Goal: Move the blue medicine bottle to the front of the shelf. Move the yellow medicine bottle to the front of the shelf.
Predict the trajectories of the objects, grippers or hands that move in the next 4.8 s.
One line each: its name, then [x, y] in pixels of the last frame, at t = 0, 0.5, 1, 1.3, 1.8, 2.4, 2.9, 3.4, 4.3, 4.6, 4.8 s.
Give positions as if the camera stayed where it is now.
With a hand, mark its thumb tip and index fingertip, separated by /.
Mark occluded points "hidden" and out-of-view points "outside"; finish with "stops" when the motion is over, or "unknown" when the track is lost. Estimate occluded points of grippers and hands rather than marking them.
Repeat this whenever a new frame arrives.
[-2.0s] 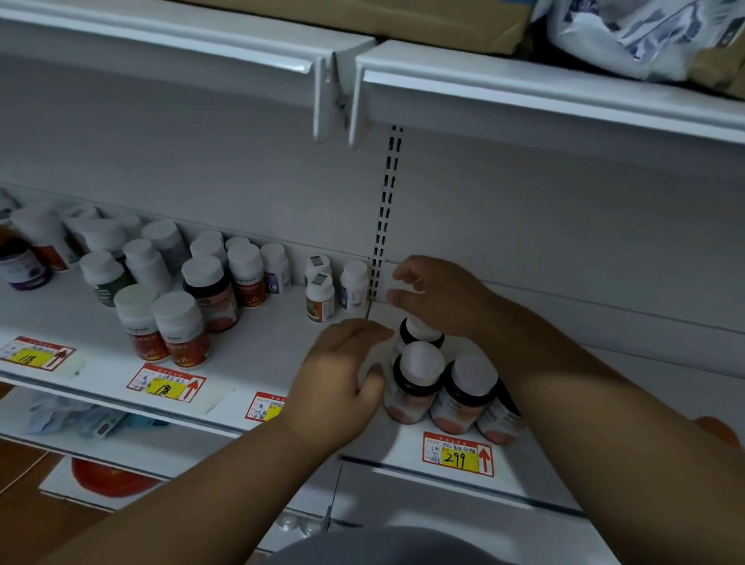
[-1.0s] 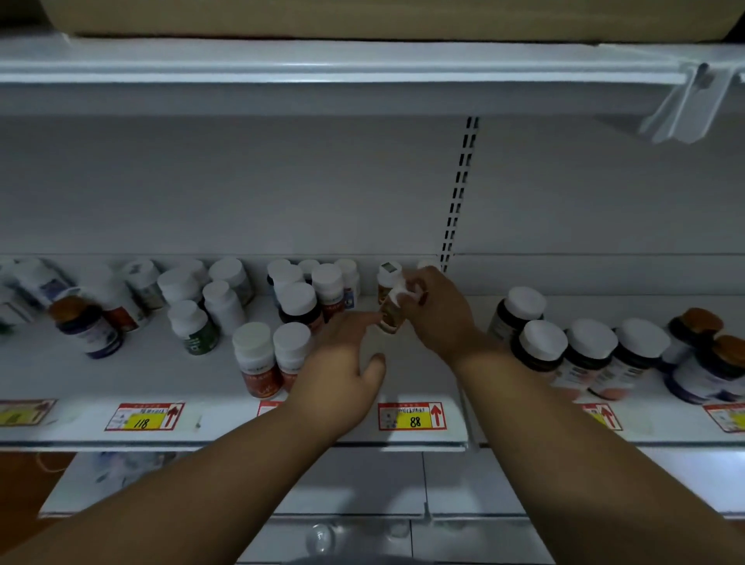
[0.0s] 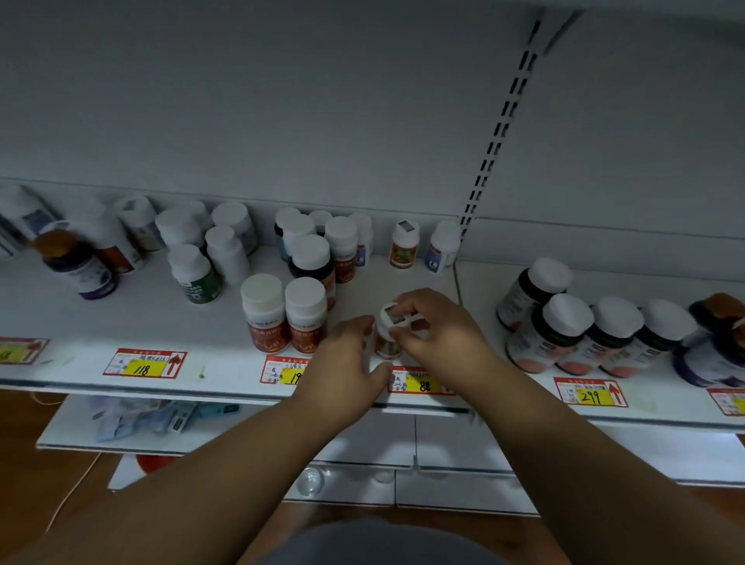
small white bottle with yellow label: [389, 332] [388, 332] [397, 327] [403, 324] [400, 337] [396, 340] [399, 343] hidden hidden [389, 332] [389, 332]
small white bottle with yellow label: [404, 245] [404, 245] [397, 240] [402, 256] [430, 331] [421, 340] stops
white bottle with blue label: [441, 247] [441, 247] [441, 247] [441, 247] [441, 247] [441, 247] [441, 247] [439, 250] [298, 355] [194, 381] [102, 389]
left hand: [390, 360]/[377, 312] [386, 345]/[371, 297] [408, 295]/[403, 251] [391, 312]/[396, 278] [372, 348]/[388, 327] [369, 345]/[387, 326] [386, 339]/[390, 322] [412, 294]/[408, 273] [259, 371]/[278, 348] [151, 390]/[175, 357] [56, 388]/[74, 351]
right hand: [391, 331]/[392, 316] [385, 325]/[389, 312] [403, 242]/[402, 225] [411, 237]/[418, 231] [432, 312]/[436, 302] [421, 335]/[423, 318] [415, 309]/[421, 295] [443, 234]/[458, 226] [292, 319]/[294, 306] [183, 347]/[181, 333] [82, 361]/[70, 350]

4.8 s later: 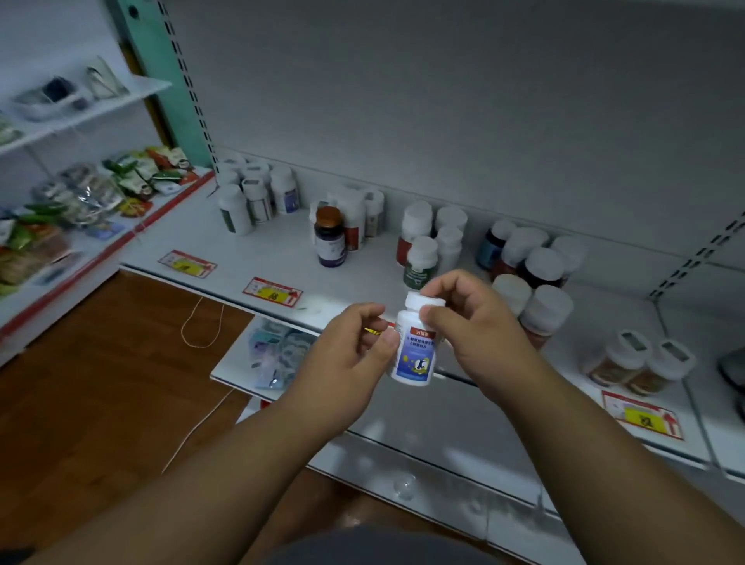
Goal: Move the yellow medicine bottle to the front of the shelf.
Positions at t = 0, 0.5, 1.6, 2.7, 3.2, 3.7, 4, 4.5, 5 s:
white bottle with blue label: [417, 339] [353, 310] [359, 278] stops
black bottle with pink label and white cap: [540, 269] [540, 269] [540, 269] [537, 259] [572, 253] [734, 352] outside outside outside
left hand: [392, 329]/[386, 304] [325, 320]/[323, 297] [330, 274]/[339, 256] [509, 255]/[514, 233] [583, 275]/[573, 240] [725, 371]/[715, 353] outside outside outside
right hand: [419, 313]/[419, 302] [356, 281]/[352, 275] [367, 277]/[376, 254] [550, 224]/[562, 213] [635, 178]/[626, 213] outside outside outside outside

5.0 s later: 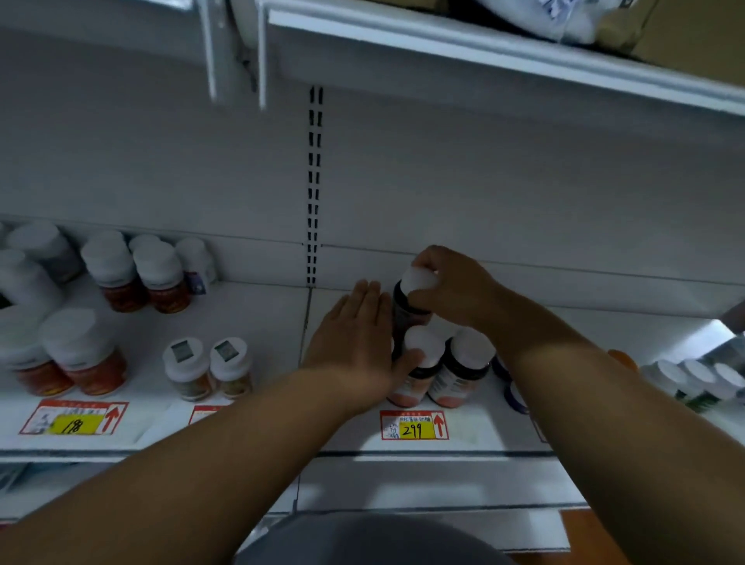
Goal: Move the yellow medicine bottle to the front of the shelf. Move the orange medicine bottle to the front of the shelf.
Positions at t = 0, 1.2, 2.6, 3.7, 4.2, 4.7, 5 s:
black bottle with pink label and white cap: [414, 298] hidden [366, 308] stops
orange-label bottle with white cap: [163, 276] [163, 276] [112, 358] [87, 348] stops
orange-label bottle with white cap: [114, 271] [114, 271] [114, 271] [68, 272] [40, 298] [55, 290] [55, 290]
white bottle with blue label: [198, 266] [198, 266] [198, 266] [198, 266] [198, 266] [179, 278] [190, 269]
left hand: [419, 345]/[387, 282] [147, 325]/[157, 293] [38, 378]/[58, 315] outside outside outside [2, 291]/[59, 257]
right hand: [411, 295]/[412, 269] [177, 276]/[188, 250] [73, 352]/[77, 319] [50, 238]/[62, 222] [18, 294]/[21, 286] [123, 230]/[119, 228] [147, 251]/[146, 244]

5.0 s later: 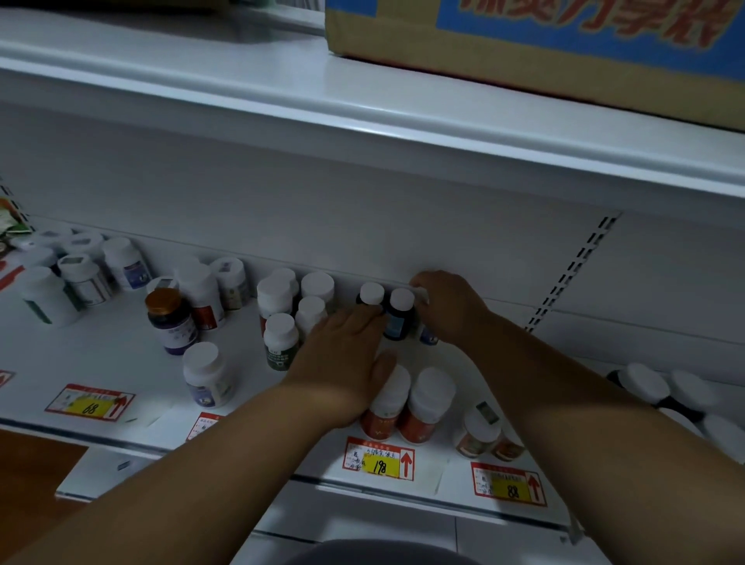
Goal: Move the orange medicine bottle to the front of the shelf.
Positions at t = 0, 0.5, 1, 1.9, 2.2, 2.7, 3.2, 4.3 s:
white bottle with blue label: [426, 320] [431, 325] [404, 328] [250, 379] [245, 384] [244, 378] stops
white bottle with green label: [282, 341] [282, 341] [282, 341] [282, 341] [282, 341] [279, 339] [282, 317] [541, 471]
left hand: [395, 350]/[387, 314] [415, 342]/[401, 303] [427, 345]/[417, 318] [181, 389]/[206, 356] [181, 381]/[203, 361] [205, 371]/[216, 345] [227, 387]/[235, 355] [541, 513]/[527, 426]
right hand: [420, 307]/[413, 299] [439, 321]/[445, 307] [422, 304]/[405, 287] [235, 382]/[231, 341] [227, 387]/[227, 342] [268, 322]/[272, 315] [275, 292]/[284, 285] [582, 440]/[576, 442]

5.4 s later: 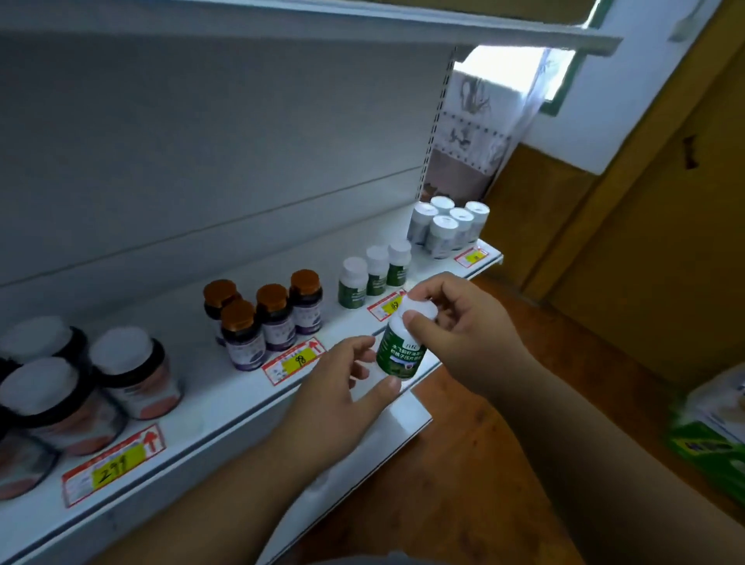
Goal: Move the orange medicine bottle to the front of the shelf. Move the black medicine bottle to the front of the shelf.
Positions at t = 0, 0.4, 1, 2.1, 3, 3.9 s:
white bottle with green label: [405, 338] [399, 242] [344, 246] hidden hidden hidden
left hand: [394, 377]/[379, 335] [403, 307]/[388, 277] [379, 282]/[365, 267] [202, 426]/[177, 394] unknown
right hand: [407, 314]/[410, 302] [399, 221]/[401, 211] [335, 243]/[331, 235] [127, 378]/[127, 367] outside unknown

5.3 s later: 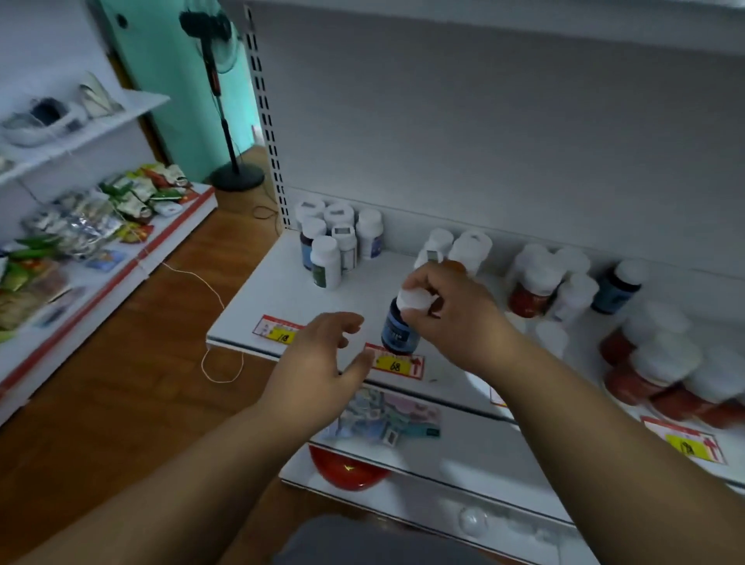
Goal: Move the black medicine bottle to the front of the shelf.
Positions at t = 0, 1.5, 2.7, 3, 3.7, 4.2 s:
dark bottle with blue label and white cap: [405, 322] [361, 312] [361, 312] [361, 312] [367, 311] [367, 308]
dark bottle with blue label and white cap: [618, 288] hidden [651, 257] [563, 272] [400, 321] [397, 320]
left hand: [372, 349]/[363, 313] [523, 313]/[531, 293] [646, 284]/[628, 257] [581, 275]/[557, 253] [352, 337]/[361, 304] [359, 332]/[368, 303]
right hand: [405, 306]/[406, 287] [570, 272]/[575, 266] [689, 226]/[688, 218] [586, 221]/[586, 225] [388, 310]/[403, 297] [392, 309]/[407, 296]

